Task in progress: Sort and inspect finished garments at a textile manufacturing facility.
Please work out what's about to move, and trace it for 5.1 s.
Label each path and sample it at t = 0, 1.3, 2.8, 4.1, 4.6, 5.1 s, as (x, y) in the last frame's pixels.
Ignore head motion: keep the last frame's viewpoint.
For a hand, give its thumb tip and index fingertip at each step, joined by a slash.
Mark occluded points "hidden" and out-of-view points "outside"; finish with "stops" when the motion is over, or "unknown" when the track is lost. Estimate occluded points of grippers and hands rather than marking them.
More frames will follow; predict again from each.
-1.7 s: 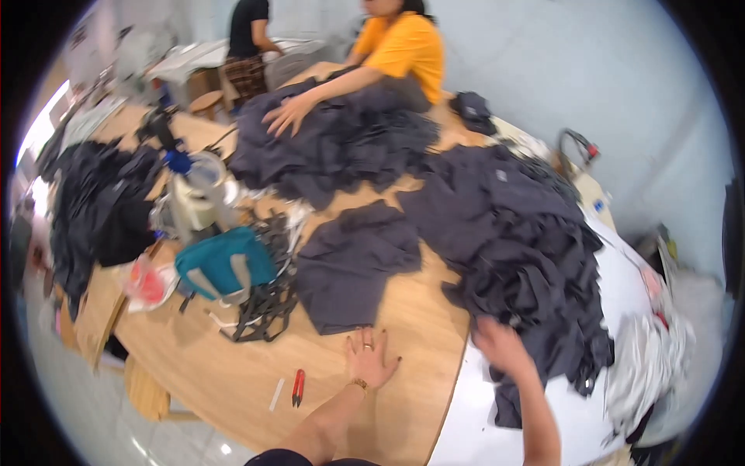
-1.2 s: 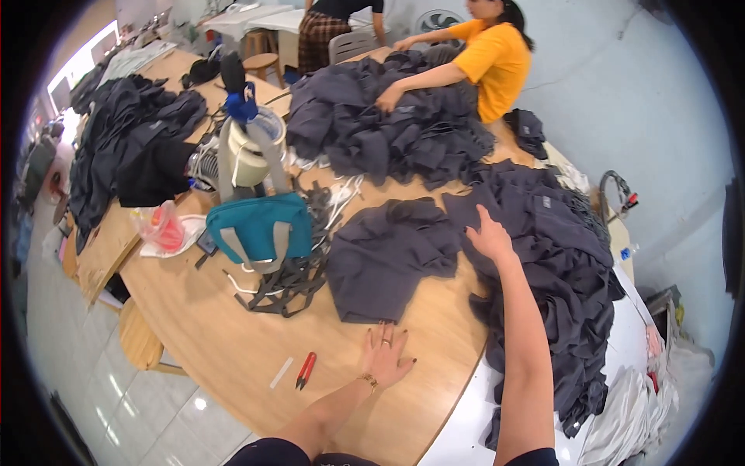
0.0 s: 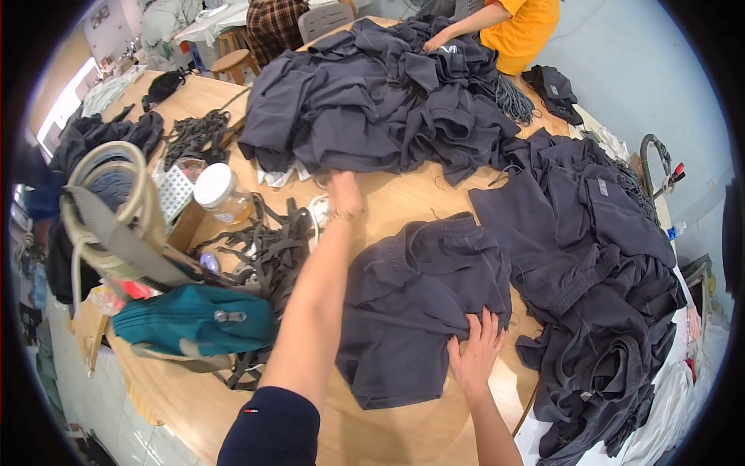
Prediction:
dark gray shorts: (419, 305) (454, 366) (458, 355) (459, 345) (459, 349) (451, 370)
bundle of white cords: (318, 212) (228, 412) (195, 414) stops
bundle of dark drawstrings: (272, 250) (272, 250) (221, 330) (213, 352) stops
left hand: (357, 183)/(353, 181) (289, 380)/(262, 356) (253, 358)/(254, 345) (302, 313)/(306, 308) (241, 384)/(237, 372) unknown
right hand: (454, 340)/(473, 315) (490, 360)/(508, 328) (453, 387)/(469, 363) (446, 387)/(461, 364) (445, 385)/(460, 362) (449, 404)/(463, 376)

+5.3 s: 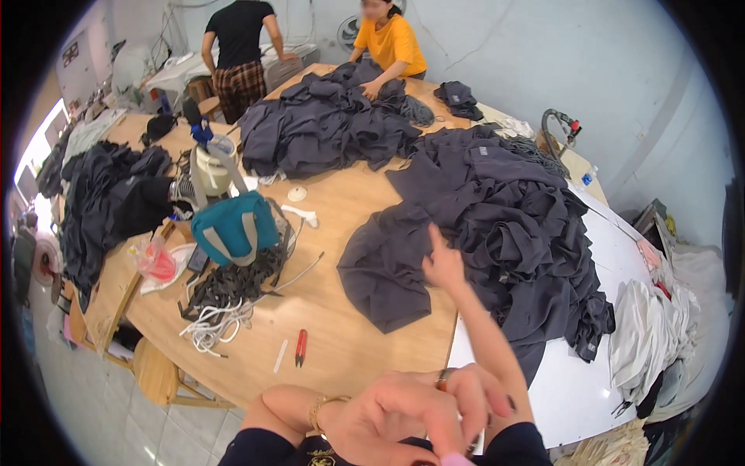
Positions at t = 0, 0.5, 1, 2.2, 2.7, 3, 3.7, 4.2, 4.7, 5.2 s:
left hand: outside outside (408, 203)/(418, 199) (362, 333)/(349, 311) (363, 336)/(351, 313) (363, 333)/(351, 310) (369, 336)/(357, 313) (363, 389)/(360, 370) (359, 436)/(358, 424) outside
right hand: (426, 261)/(434, 226) (469, 167)/(482, 139) (516, 170)/(483, 146) (451, 186)/(459, 174) (492, 154)/(492, 158) (467, 162)/(453, 170) (419, 258)/(416, 251) (381, 402)/(380, 384) (397, 371)/(403, 351) (388, 373)/(393, 357)

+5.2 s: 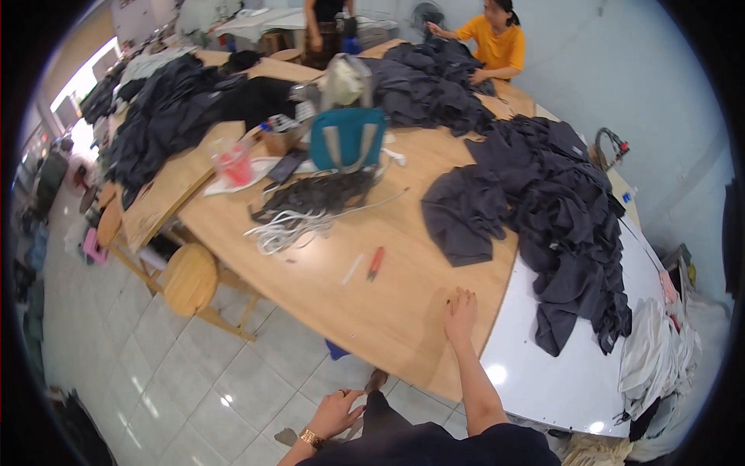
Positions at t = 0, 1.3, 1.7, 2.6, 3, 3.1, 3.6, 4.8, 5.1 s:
round wooden stool: (111, 221) (111, 221) (111, 221) (111, 216) (116, 223) (117, 224) hidden (117, 198) (117, 198)

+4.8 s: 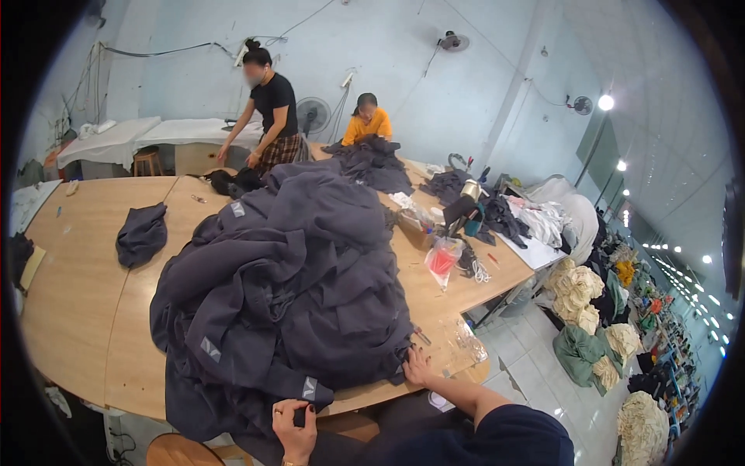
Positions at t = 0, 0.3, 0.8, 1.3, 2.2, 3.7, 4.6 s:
small metal thread snips: (420, 334) (420, 334) (420, 334) (420, 334) (417, 332) hidden (414, 290)
dark gray shorts: (239, 349) (239, 349) (239, 349) (239, 349) (239, 349) (257, 386) (312, 268)
left hand: (308, 409)/(304, 408) (309, 412)/(304, 411) (286, 408)/(281, 407) (275, 381)/(255, 370) (253, 390)/(234, 384) (268, 420)/(267, 429) (246, 164)/(262, 151)
right hand: (401, 363)/(409, 347) (400, 366)/(409, 350) (410, 360)/(415, 346) (414, 378)/(418, 363) (425, 343)/(430, 336) (333, 391)/(333, 387) (397, 291)/(377, 283)

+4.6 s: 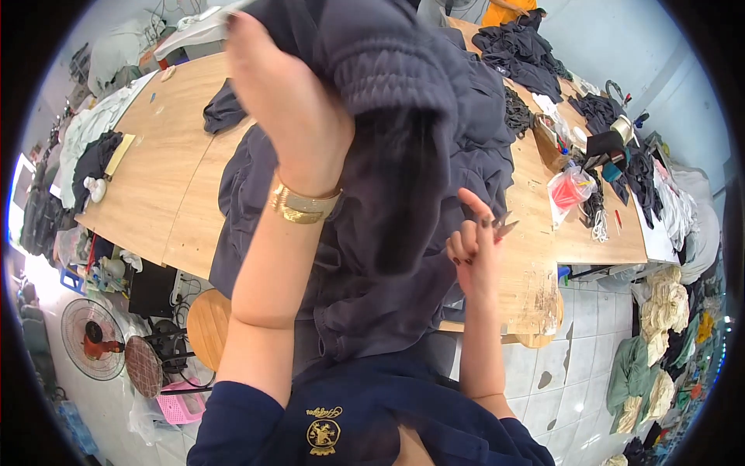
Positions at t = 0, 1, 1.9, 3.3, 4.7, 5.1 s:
small metal thread snips: (501, 228) (541, 227) (398, 221) (394, 253) (383, 259) (397, 257)
dark gray shorts: (384, 151) (397, 254) (363, 275) (349, 270) stops
left hand: (237, 29)/(279, 7) (362, 194)/(337, 147) (377, 245)/(375, 267) (351, 252)/(375, 258) (358, 256)/(372, 255) (360, 255)/(375, 254)
right hand: (482, 217)/(463, 194) (527, 230)/(529, 225) (393, 219)/(399, 214) (380, 264)/(386, 269) (388, 272)/(397, 258) (385, 264)/(397, 266)

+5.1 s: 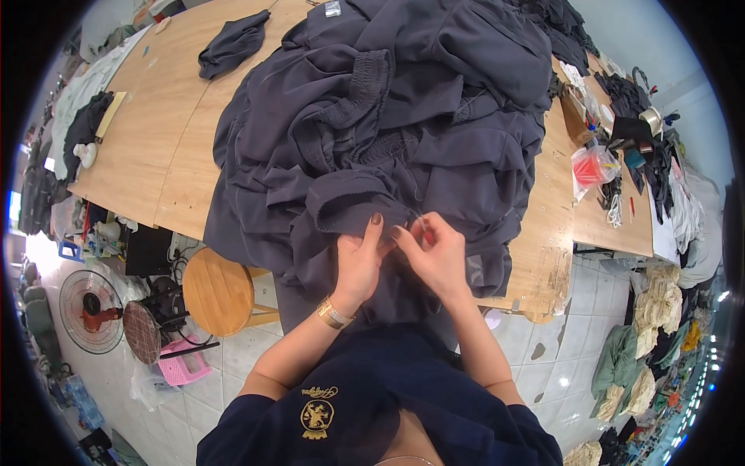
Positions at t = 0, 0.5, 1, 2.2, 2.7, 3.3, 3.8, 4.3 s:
small metal thread snips: (423, 226) (418, 249) (447, 215) (406, 225) (404, 226) (401, 226) (419, 225) (423, 235)
right hand: (404, 228)/(417, 231) (392, 254)/(403, 257) (417, 234)/(421, 242) (409, 238)/(418, 225) (407, 237)/(416, 224) (407, 236)/(416, 223) (402, 229)/(411, 226) (403, 237)/(407, 233)

